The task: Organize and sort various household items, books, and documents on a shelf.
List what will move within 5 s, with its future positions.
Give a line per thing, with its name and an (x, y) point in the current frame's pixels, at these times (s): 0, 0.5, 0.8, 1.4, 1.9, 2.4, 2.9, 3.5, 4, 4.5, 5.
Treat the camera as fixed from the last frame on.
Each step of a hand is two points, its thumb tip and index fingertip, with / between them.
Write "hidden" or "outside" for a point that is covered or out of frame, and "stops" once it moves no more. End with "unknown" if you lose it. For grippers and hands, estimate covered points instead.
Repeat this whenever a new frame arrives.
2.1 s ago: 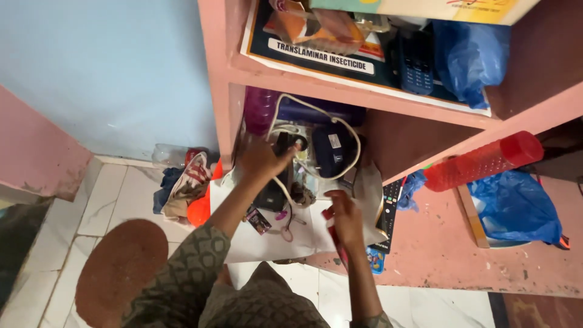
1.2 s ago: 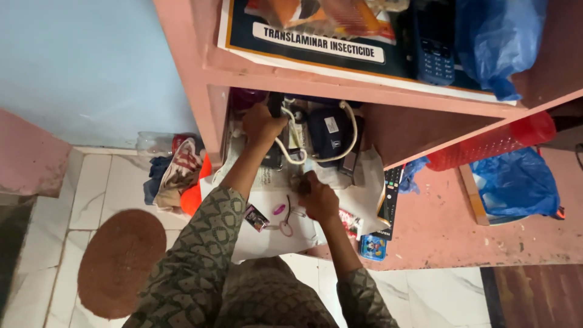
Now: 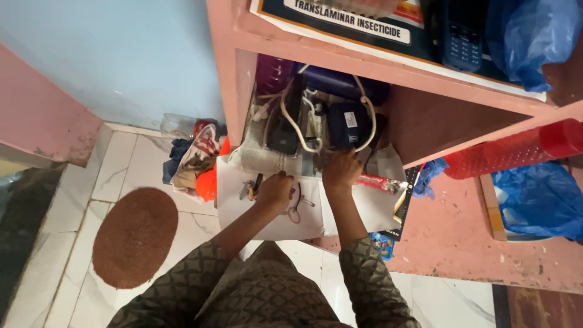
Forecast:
purple hair clip: (292, 190) (286, 179) (287, 172) (279, 173) (272, 174) hidden hidden hidden (280, 197) (251, 179) (239, 185)
black tape roll: hidden hidden hidden hidden hidden (310, 165) (281, 176) (273, 174) (275, 168) stops
left hand: (292, 193)/(289, 187) (284, 166)/(292, 170) (290, 163)/(296, 168) (282, 158)/(292, 164) (273, 162)/(281, 168) (288, 171)/(294, 164) (278, 171)/(279, 169) (268, 173)/(267, 172) (274, 170)/(287, 181) (244, 158)/(256, 165) (232, 164)/(245, 170)
right hand: (325, 157)/(337, 158) (319, 158)/(323, 160) (316, 162)/(316, 162) (305, 169)/(308, 169) (325, 117)/(327, 116) (322, 168)/(322, 163) (301, 197)/(313, 198) (300, 196)/(306, 198) (295, 196)/(296, 195) (295, 219)/(302, 215) (286, 214)/(291, 213)

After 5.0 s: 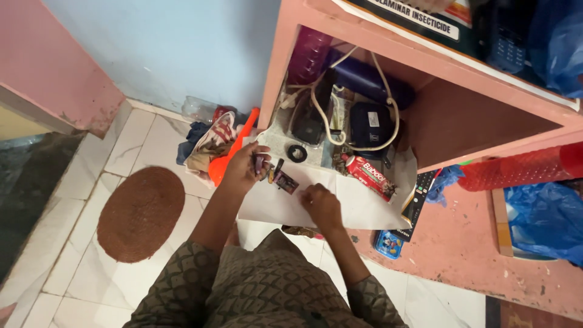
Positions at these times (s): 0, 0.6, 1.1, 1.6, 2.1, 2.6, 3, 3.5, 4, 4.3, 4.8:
pink hair tie: hidden (258, 169) (254, 165) (257, 168) (274, 171) hidden hidden hidden hidden hidden hidden
small black and pink packet: (287, 183) (285, 180) (318, 170) stops
bunch of small hair clips: (274, 171) (274, 171) (274, 170) (252, 172) (274, 170) (298, 172) (274, 153) (259, 146) (282, 140) (289, 139) (277, 137)
left hand: (254, 142)/(266, 150) (253, 148)/(265, 157) (247, 147)/(258, 157) (255, 150)/(265, 159) (276, 151)/(285, 160) (304, 152)/(304, 165) (283, 135)/(282, 145) (270, 133)/(267, 138) (291, 155)/(298, 138) (292, 151)/(294, 148) (288, 147)/(285, 145)
right hand: (301, 197)/(305, 196) (284, 184)/(294, 175) (273, 166)/(287, 168) (285, 159)/(292, 158) (294, 161)/(297, 158) (342, 167)/(345, 162) (377, 166)/(377, 162) (295, 158)/(298, 148) (307, 157)/(308, 141) (312, 154)/(309, 146) (297, 153)/(299, 154)

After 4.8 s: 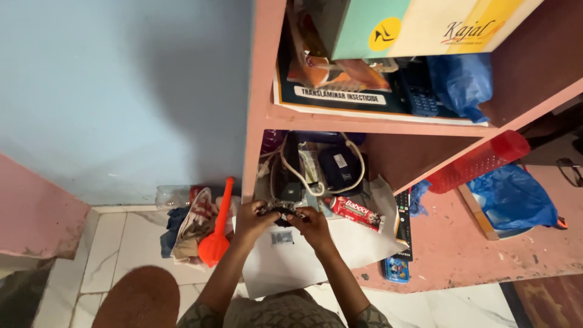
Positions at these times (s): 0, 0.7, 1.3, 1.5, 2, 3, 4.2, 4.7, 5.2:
black tape roll: (283, 219) (264, 186) stops
bunch of small hair clips: (268, 210) (252, 217) (263, 221) (282, 224) (281, 228) (333, 246) (468, 296) (537, 317) (559, 283)
left hand: (278, 215)/(275, 213) (267, 218)/(263, 220) (278, 224)/(277, 224) (294, 225)/(293, 226) (295, 230)/(292, 231) (347, 252)/(342, 252) (475, 276)/(475, 289) (533, 297)/(537, 311) (572, 277)/(568, 282)
right hand: (289, 217)/(290, 216) (268, 187)/(280, 170) (327, 214)/(329, 202) (351, 219)/(356, 210) (344, 221)/(351, 207) (409, 240)/(413, 244) (483, 301)/(474, 288) (550, 324)/(557, 316) (559, 285)/(569, 281)

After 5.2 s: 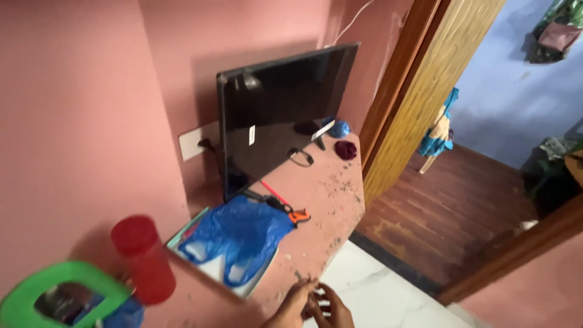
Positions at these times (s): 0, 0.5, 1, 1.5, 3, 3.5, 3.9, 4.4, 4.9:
bunch of small hair clips: (312, 299) (342, 228) (370, 124) outside hidden hidden hidden hidden hidden
left hand: (314, 285)/(316, 291) (349, 221)/(346, 221) (383, 125)/(376, 127) outside outside unknown
right hand: (311, 302)/(320, 284) (348, 236)/(346, 219) (395, 144)/(386, 119) (408, 24)/outside outside unknown

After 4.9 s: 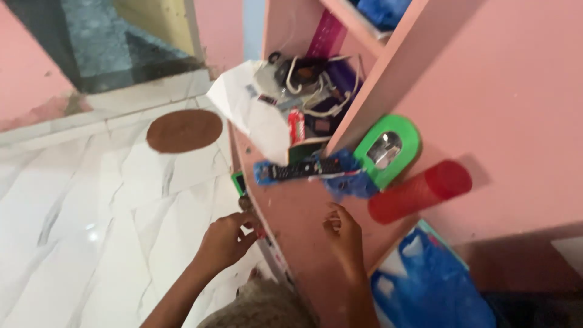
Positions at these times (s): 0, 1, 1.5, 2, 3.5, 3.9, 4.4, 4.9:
green framed mirror: (387, 150) (375, 139) (324, 117) (316, 71) (329, 98) stops
black remote control: (305, 169) (309, 167) (310, 167) (300, 159) (290, 165) (285, 167) (269, 130) (265, 125)
blue cartoon pencil case: (264, 173) (261, 173) (259, 170) hidden hidden hidden (224, 115) (235, 100)
left hand: (258, 234)/(259, 226) (282, 181)/(285, 168) (289, 186)/(288, 182) (274, 176)/(272, 171) (270, 193)/(270, 166) (260, 187)/(266, 161) (212, 137)/(211, 123) (241, 127)/(228, 114)
right hand: (327, 221)/(333, 203) (388, 140)/(401, 132) (330, 120)/(339, 113) (326, 65)/(339, 64) (306, 166)/(308, 162) (303, 176)/(297, 158) (286, 143)/(274, 119) (267, 130)/(260, 126)

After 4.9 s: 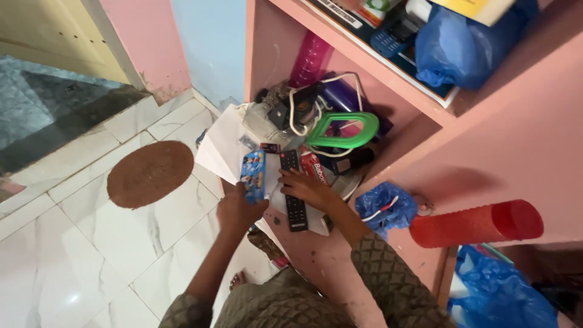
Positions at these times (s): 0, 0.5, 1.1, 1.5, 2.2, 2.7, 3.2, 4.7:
black remote control: (293, 190) (294, 182) (311, 167) (316, 171) stops
blue cartoon pencil case: (253, 177) (264, 166) (293, 178) stops
red and white toothbrush: (381, 209) (381, 209) (381, 209) (370, 216) (322, 179) (323, 153) (323, 153) hidden
small crumpled blue plastic bag: (385, 209) (385, 209) (385, 209) (385, 209) (383, 206) (392, 203) (352, 257) (256, 157)
silver padlock: (424, 208) (424, 208) (424, 208) (424, 208) (424, 208) (424, 208) (424, 208) (318, 132)
left hand: (268, 203)/(244, 189) (280, 191)/(256, 167) (301, 213)/(294, 185) (342, 231)/(344, 219) (318, 218)/(321, 198) (354, 207)/(355, 180) (356, 250)/(356, 236) (258, 162)/(261, 150)
right hand: (294, 192)/(284, 190) (301, 189)/(311, 169) (338, 193)/(341, 182) (363, 228)/(362, 221) (376, 223)/(395, 198) (412, 217)/(414, 216) (379, 252)/(382, 238) (333, 128)/(330, 128)

